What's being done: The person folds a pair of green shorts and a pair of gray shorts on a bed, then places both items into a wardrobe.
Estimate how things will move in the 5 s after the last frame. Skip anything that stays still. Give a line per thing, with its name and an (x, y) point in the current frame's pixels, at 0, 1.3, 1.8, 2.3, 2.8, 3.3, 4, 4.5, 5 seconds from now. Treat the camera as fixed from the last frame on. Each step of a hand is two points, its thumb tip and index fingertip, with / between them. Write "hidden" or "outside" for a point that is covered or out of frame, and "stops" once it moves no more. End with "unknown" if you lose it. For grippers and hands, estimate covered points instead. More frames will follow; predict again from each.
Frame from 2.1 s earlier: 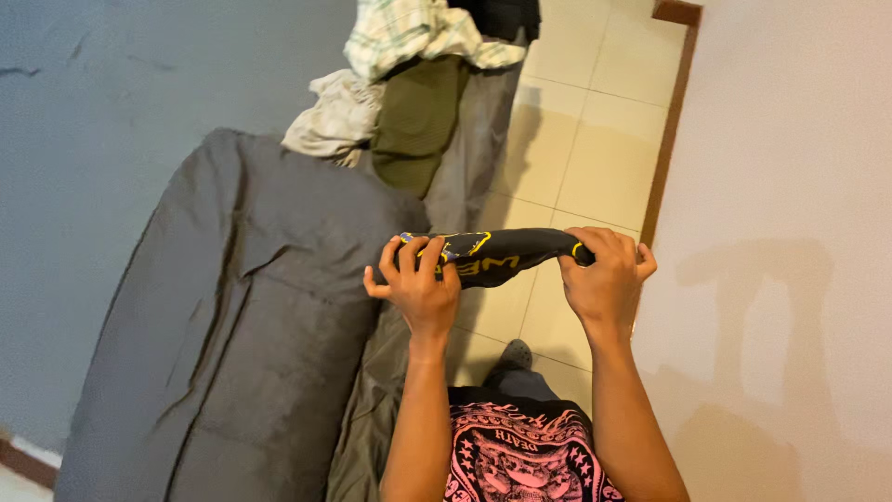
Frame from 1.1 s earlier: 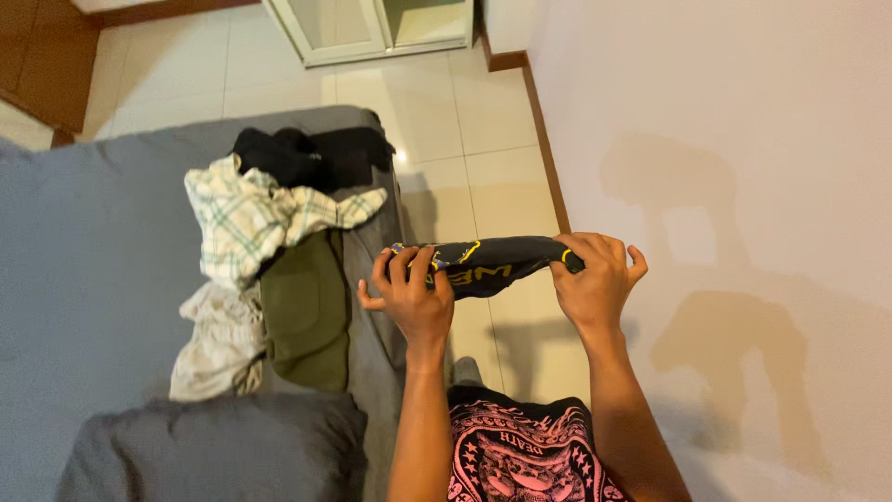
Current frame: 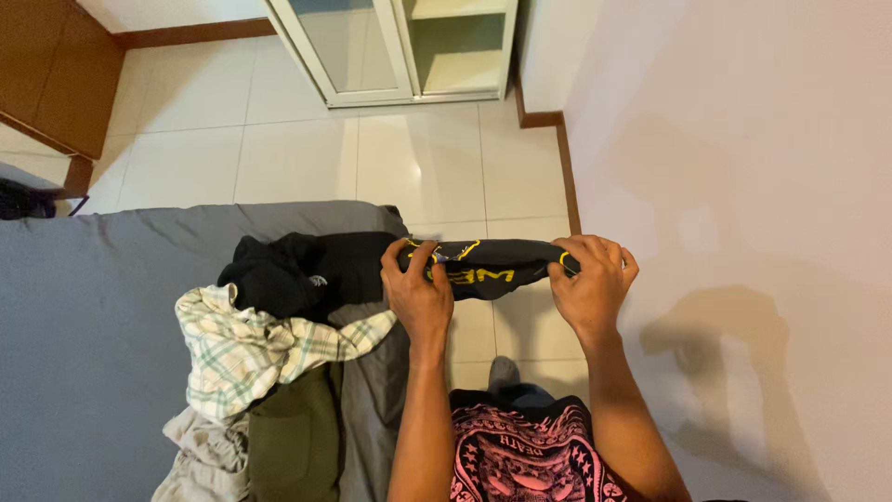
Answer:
black T-shirt with yellow print: (489, 266) outside outside outside outside outside outside outside outside
left hand: (438, 263)/(434, 244) (408, 10)/outside outside outside outside outside outside outside outside
right hand: (554, 266)/(555, 248) (515, 17)/outside outside outside outside outside outside outside outside

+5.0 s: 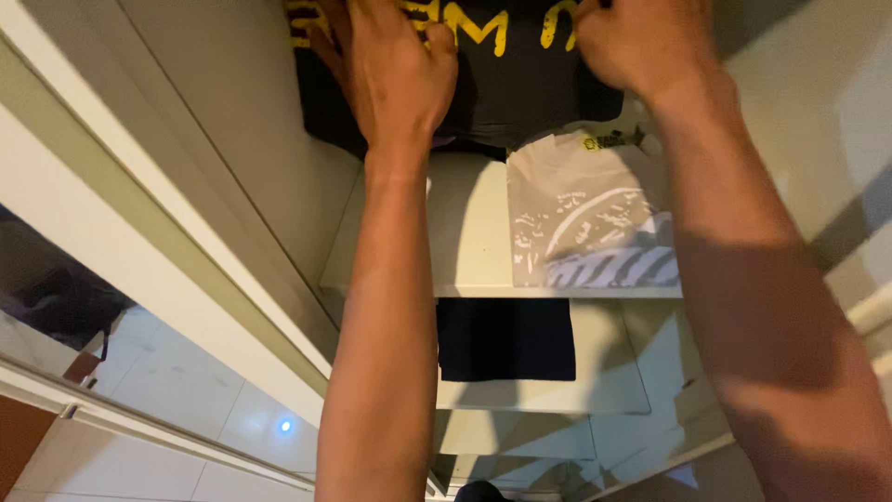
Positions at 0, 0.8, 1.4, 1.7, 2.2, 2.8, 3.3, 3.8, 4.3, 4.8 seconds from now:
black T-shirt with yellow print: (477, 59) (468, 45) (469, 80) (464, 79) (465, 78) (482, 75) (482, 75) hidden hidden hidden
left hand: (433, 29)/outside (432, 57)/outside (447, 91)/(433, 72) (472, 128)/(463, 94) (473, 123)/(453, 93) (451, 222)/(418, 177) (454, 341)/(408, 296) outside outside outside
right hand: (594, 23)/(587, 12) (531, 25)/outside (500, 97)/(508, 73) (492, 102)/(502, 83) (483, 120)/(492, 100) (505, 207)/(510, 155) (516, 311)/(510, 261) outside/(465, 444) outside outside

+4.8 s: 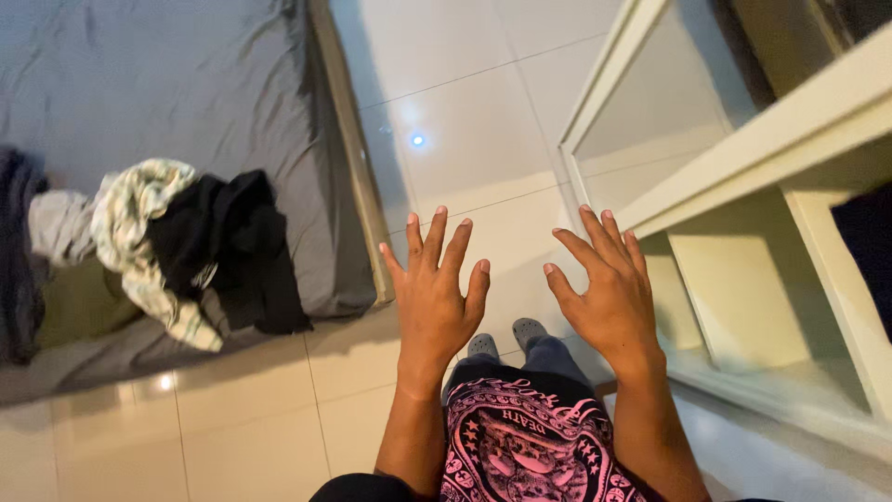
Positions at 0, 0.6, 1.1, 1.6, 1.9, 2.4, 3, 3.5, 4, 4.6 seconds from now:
left hand: (485, 264)/(467, 223) (422, 309)/(384, 287) (389, 389)/(345, 383) (303, 429)/(262, 425) (248, 441)/(209, 434) (189, 439)/(154, 432) (82, 401)/(45, 404) (52, 379)/(23, 377) outside outside
right hand: (548, 269)/(556, 231) (489, 266)/(478, 231) (446, 315)/(422, 286) (367, 347)/(344, 317) (319, 363)/(300, 333) (259, 361)/(245, 332) (143, 312)/(125, 286) (116, 303)/(103, 279) (38, 337)/(32, 311) (7, 320)/(9, 293)

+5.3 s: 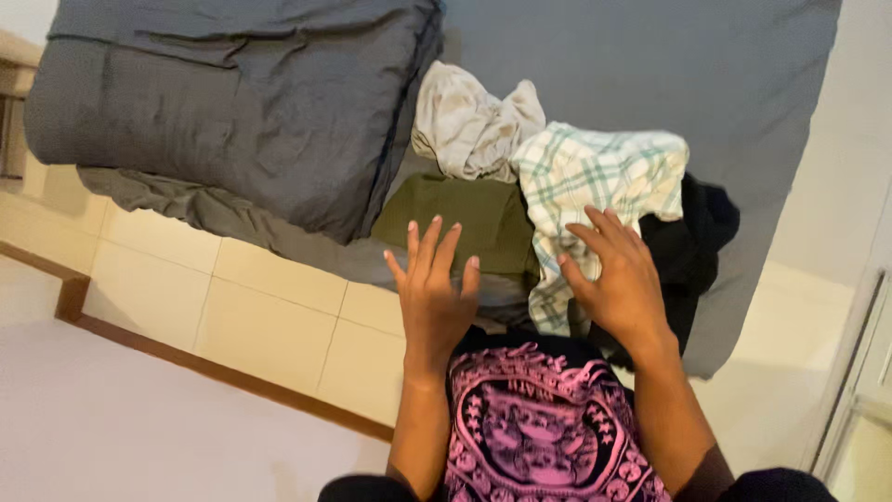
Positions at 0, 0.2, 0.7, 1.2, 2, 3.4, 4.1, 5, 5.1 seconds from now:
olive green shorts: (467, 220) (467, 220) (467, 220) (467, 220) (467, 220) (444, 216) (398, 257) (229, 353) (204, 361)
left hand: (472, 261)/(457, 228) (470, 245)/(461, 210) (467, 228)/(469, 190) (459, 235)/(462, 199) (479, 265)/(479, 233) (468, 260)/(477, 241) (420, 317)/(406, 295) (162, 404)/(135, 410) (131, 412)/(101, 417)
right hand: (563, 260)/(571, 228) (561, 258)/(574, 228) (546, 274)/(570, 251) (526, 286)/(546, 262) (524, 278)/(537, 254) (490, 270)/(494, 247) (439, 318)/(426, 289) (281, 347)/(277, 327) (247, 350)/(250, 330)

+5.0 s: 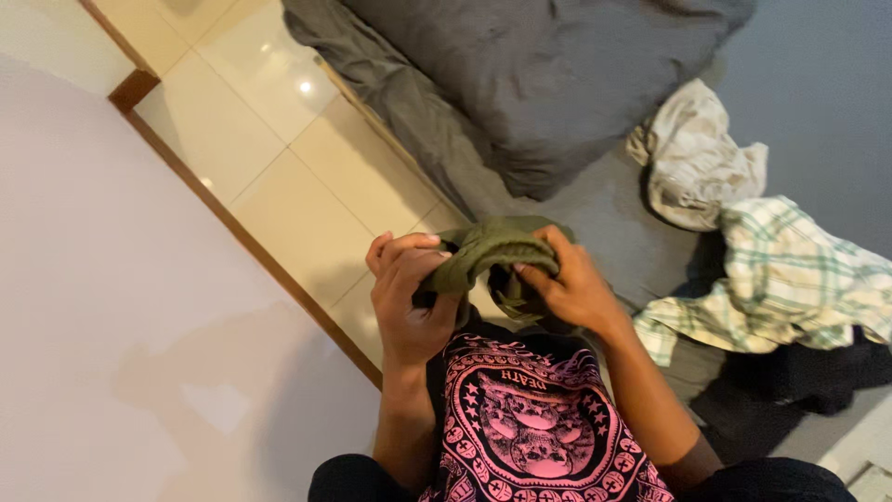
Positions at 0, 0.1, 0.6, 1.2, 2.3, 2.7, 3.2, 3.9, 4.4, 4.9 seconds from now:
olive green shorts: (495, 251) (462, 245) (336, 201) (302, 11) outside outside outside outside outside outside
left hand: (462, 271)/(445, 263) (423, 261)/(405, 251) (305, 206)/(279, 197) (235, 21)/outside outside outside outside outside outside outside
right hand: (521, 271)/(528, 250) (492, 257)/(502, 239) (431, 218)/(435, 195) (388, 80)/(396, 78) outside outside outside outside outside outside

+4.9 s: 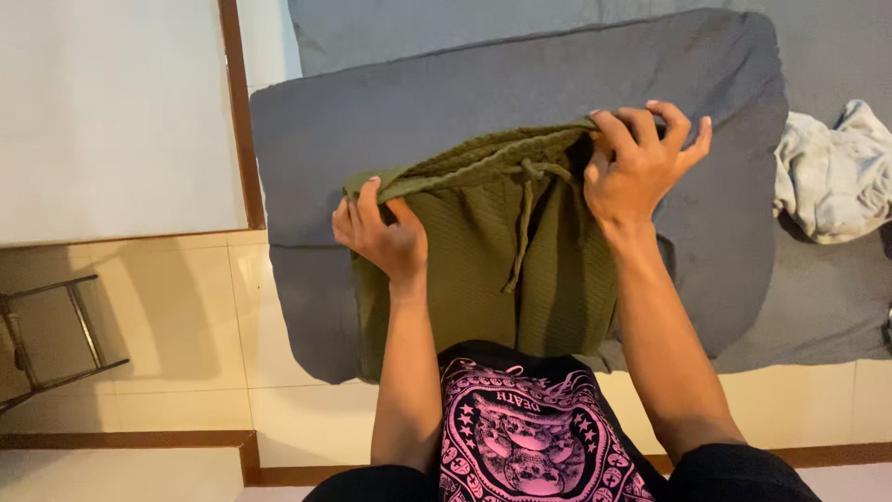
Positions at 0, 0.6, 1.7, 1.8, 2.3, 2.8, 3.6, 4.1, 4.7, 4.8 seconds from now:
olive green shorts: (485, 254) (491, 212) (483, 227) (478, 226) (469, 220) (462, 218) (472, 220) (477, 228) (487, 232) (487, 235)
left hand: (387, 189)/(375, 180) (435, 172)/(406, 141) (359, 270)/(354, 274) (360, 267)/(351, 269) (368, 240)/(361, 243) (360, 239)/(353, 243) (355, 302)/(355, 311) (445, 275)/(420, 250) (596, 270)/(602, 251) (603, 265)/(617, 242)
right hand: (606, 137)/(595, 122) (545, 143)/(541, 98) (455, 192)/(464, 186) (445, 191)/(453, 181) (377, 205)/(371, 203) (368, 204)/(362, 199) (350, 245)/(351, 231) (439, 260)/(424, 232) (603, 281)/(624, 265) (600, 288)/(625, 277)

